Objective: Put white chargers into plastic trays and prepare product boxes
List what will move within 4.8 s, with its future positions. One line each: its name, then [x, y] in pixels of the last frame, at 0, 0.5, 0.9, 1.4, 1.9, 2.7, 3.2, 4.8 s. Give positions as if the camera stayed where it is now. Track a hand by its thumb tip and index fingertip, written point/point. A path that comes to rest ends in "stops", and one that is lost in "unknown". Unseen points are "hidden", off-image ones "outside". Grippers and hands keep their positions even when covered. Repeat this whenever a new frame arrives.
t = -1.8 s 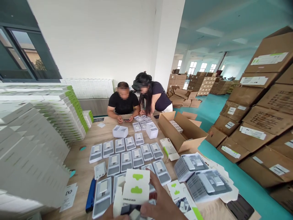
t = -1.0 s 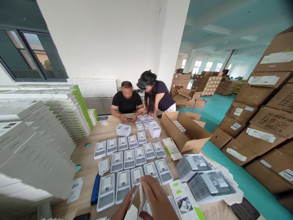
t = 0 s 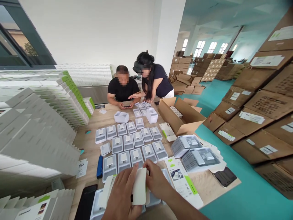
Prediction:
white and green product box: [133, 188] [130, 195] [134, 178] [136, 189] [137, 170] [140, 175] [137, 173] outside
small white printed leaflet: [82, 168] [82, 168] [82, 168] [82, 168] [82, 168] [82, 168] [82, 168] [92, 175]
left hand: [137, 197]/[139, 166] [122, 170]/[127, 160] [135, 190]/[123, 166] [134, 207]/[127, 165] [131, 179]/[127, 158] [133, 174]/[136, 167] [131, 171]/[134, 167] outside
right hand: [144, 173]/[144, 173] [139, 175]/[137, 173] [147, 168]/[144, 156] [149, 179]/[142, 170] [153, 167]/[148, 166] [151, 167]/[145, 167] [149, 173]/[146, 155] [79, 177]/[86, 159]

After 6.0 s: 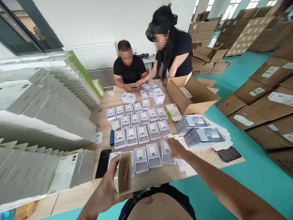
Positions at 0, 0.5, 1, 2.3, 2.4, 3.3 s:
white and green product box: [124, 175] [137, 157] [135, 168] [134, 166] [136, 166] [106, 192]
plastic tray with white charger: [168, 153] [148, 143] hidden hidden hidden hidden
left hand: [132, 186]/[124, 154] [135, 167]/[129, 151] [134, 156]/[136, 150] [130, 142]/[131, 143] [130, 142]/[132, 145] [98, 180]/[104, 167]
right hand: [173, 155]/[166, 141] [149, 148]/[155, 135] [144, 151]/[142, 136] [137, 143]/[137, 144] [138, 143]/[138, 143] [104, 169]/[101, 166]

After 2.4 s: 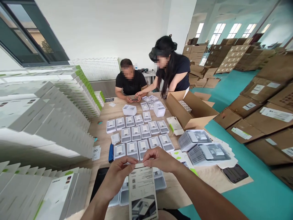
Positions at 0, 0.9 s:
white and green product box: [142, 194] outside
left hand: [136, 164]/[137, 166] [98, 214]/[106, 196]
right hand: [143, 164]/[143, 164] [106, 199]/[101, 194]

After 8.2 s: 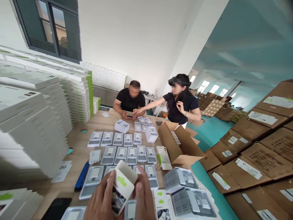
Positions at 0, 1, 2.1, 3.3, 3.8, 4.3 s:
white and green product box: [122, 186] [129, 211] [132, 194] hidden hidden hidden
small white printed leaflet: [62, 171] [62, 171] [62, 171] [57, 167] [51, 173] [43, 175]
right hand: [137, 183]/[135, 170] [143, 208]/[141, 200] [144, 190]/[137, 186] [65, 176]/[65, 172] [53, 177]/[58, 173] [72, 167]/[71, 173]

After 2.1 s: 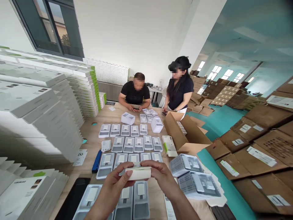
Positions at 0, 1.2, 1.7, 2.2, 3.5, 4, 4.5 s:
white and green product box: [138, 173] hidden hidden hidden [129, 199] [131, 201] [135, 204]
plastic tray with white charger: [141, 199] [141, 199] [141, 199] [141, 199] [142, 185] hidden hidden
small white printed leaflet: [80, 157] [74, 152] [71, 158] [63, 155] hidden hidden hidden
right hand: [148, 169]/[142, 167] [83, 161]/[82, 157] [74, 161]/[77, 158] [86, 152]/[86, 157] [147, 193]/[155, 177] [153, 192]/[148, 177] [148, 184]/[141, 183]

